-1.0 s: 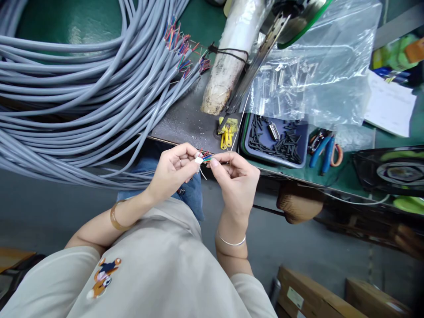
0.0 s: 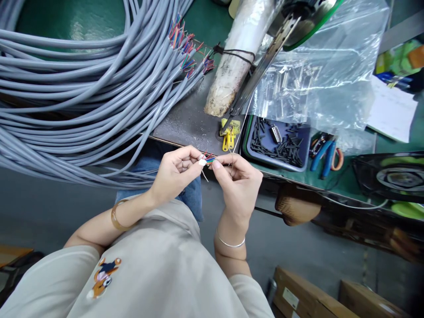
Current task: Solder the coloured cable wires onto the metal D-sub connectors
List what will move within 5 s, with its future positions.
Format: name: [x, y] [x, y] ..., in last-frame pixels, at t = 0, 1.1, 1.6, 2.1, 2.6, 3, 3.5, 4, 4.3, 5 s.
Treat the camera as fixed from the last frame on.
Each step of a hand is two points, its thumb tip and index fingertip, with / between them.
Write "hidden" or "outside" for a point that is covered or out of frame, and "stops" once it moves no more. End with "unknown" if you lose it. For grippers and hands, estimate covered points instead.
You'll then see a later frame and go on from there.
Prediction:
grey cable with coloured wire ends: [207, 162] [215, 169] [201, 150] [216, 161] [211, 153] [214, 149] [218, 142] stops
metal D-sub connector: [276, 134] [276, 134] [313, 136] [230, 162] [226, 153] [223, 145] [224, 138] stops
left hand: [210, 163]/[203, 166] [215, 174]/[204, 177] [202, 153]/[193, 154] [220, 166]/[210, 166] [214, 155]/[205, 158] [214, 150]/[206, 154] [217, 144]/[208, 148] stops
right hand: [212, 161]/[210, 166] [285, 135]/[285, 138] [318, 134]/[320, 147] [228, 163]/[236, 172] [231, 158]/[233, 161] [227, 155]/[228, 159] [227, 152]/[229, 157] [227, 149]/[230, 155] [226, 148]/[229, 154] [226, 147]/[227, 152]

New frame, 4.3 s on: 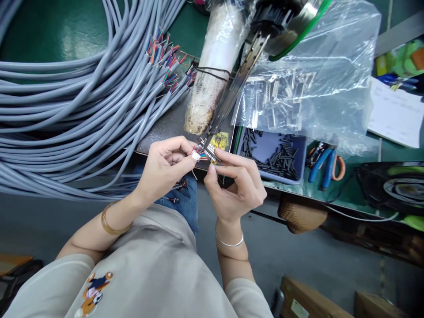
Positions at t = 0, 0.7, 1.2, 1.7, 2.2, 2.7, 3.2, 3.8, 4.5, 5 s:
left hand: [202, 158]/[193, 162] [201, 160]/[190, 164] [199, 161]/[190, 165] [200, 160]/[190, 163] [201, 165]/[191, 168] [198, 161]/[190, 166] [201, 158]/[193, 165] [198, 166]/[190, 167] [200, 164]/[191, 168] [201, 158]/[192, 164]
right hand: [210, 164]/[211, 172] [209, 163]/[209, 169] [209, 166]/[209, 172] [211, 165]/[212, 173] [211, 165]/[214, 171] [207, 165]/[210, 173] [208, 161]/[209, 167] [232, 180]/[239, 174] [209, 171]/[210, 175] [211, 165]/[212, 170]

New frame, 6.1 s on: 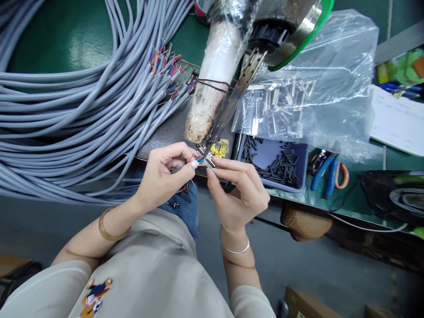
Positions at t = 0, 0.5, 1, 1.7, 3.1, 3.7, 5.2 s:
left hand: [200, 166]/[191, 170] [200, 170]/[193, 175] [198, 164]/[191, 170] [203, 176]/[191, 171] [202, 165]/[191, 164] [203, 163]/[191, 164] [203, 173]/[192, 169]
right hand: [208, 170]/[210, 173] [211, 172]/[212, 177] [206, 169]/[208, 172] [210, 173]/[210, 178] [207, 172]/[208, 177] [208, 170]/[209, 175] [224, 178]/[225, 177]

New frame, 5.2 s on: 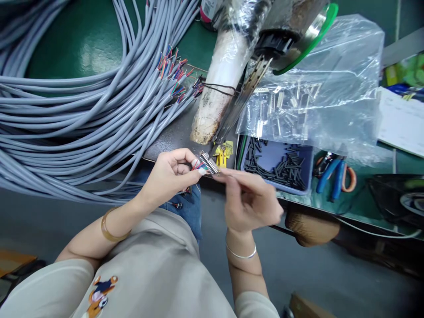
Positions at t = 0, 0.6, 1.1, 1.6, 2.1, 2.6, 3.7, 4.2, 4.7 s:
grey cable with coloured wire ends: [201, 167] [201, 162] [203, 159] [201, 161] [200, 158] [200, 159] [201, 187] [197, 182] [198, 180]
metal D-sub connector: [209, 163] [205, 158] [207, 154] [204, 157] [204, 155] [205, 156] [213, 185] [206, 180] [207, 179]
left hand: [208, 173]/[197, 170] [213, 168]/[195, 165] [209, 165]/[196, 161] [212, 167]/[196, 164] [212, 163]/[197, 162] [213, 165]/[197, 163] [204, 193]/[198, 182] [203, 194]/[194, 186] [203, 190]/[193, 185]
right hand: [230, 179]/[231, 178] [212, 174]/[213, 178] [212, 169]/[212, 174] [212, 172]/[212, 178] [209, 169]/[207, 173] [208, 171]/[207, 178] [210, 184]/[210, 182] [221, 199]/[216, 183] [251, 199]/[237, 195]

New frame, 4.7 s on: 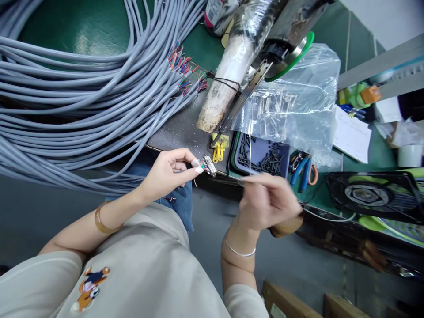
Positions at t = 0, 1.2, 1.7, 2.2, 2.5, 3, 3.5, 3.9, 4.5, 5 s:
grey cable with coloured wire ends: [201, 166] [204, 146] [204, 152] [199, 156] [202, 153] [205, 147] [207, 146] [207, 144] [206, 163] [195, 176]
metal D-sub connector: [209, 165] [212, 144] [211, 149] [207, 152] [209, 149] [212, 143] [214, 143] [214, 142] [213, 158] [205, 169]
left hand: [206, 174]/[196, 171] [206, 150]/[200, 152] [206, 156]/[199, 157] [200, 159]/[194, 160] [201, 156]/[199, 159] [202, 152]/[203, 157] [204, 151]/[205, 155] [204, 150]/[204, 153] [201, 167]/[205, 172] [193, 183]/[196, 174]
right hand: [250, 179]/[238, 176] [212, 155]/[214, 159] [220, 165]/[220, 164] unknown

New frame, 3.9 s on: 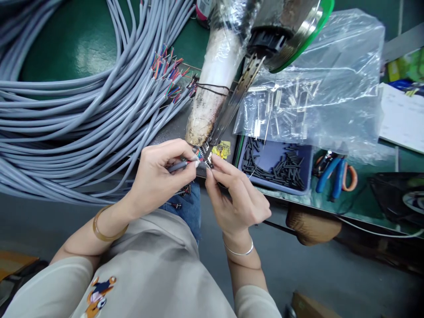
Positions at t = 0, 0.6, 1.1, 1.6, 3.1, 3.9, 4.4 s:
grey cable with coloured wire ends: [197, 158] [198, 178] [187, 193] [181, 191] [195, 187] [191, 193] [187, 185]
metal D-sub connector: [205, 155] [206, 172] [198, 185] [192, 187] [202, 181] [202, 187] [196, 175]
short black heat-shrink sleeve: hidden hidden hidden [274, 156] [202, 193] [198, 196] [192, 189]
left hand: [194, 164]/[194, 169] [193, 183]/[197, 189] [183, 202]/[189, 189] [181, 192]/[179, 194] [190, 190]/[193, 188] [199, 202]/[185, 196] [193, 195]/[184, 189]
right hand: [208, 172]/[205, 175] [208, 181]/[210, 185] [204, 189]/[205, 194] [265, 157]/[264, 156] [207, 191]/[206, 199] [208, 192]/[205, 176] [197, 191]/[197, 197]

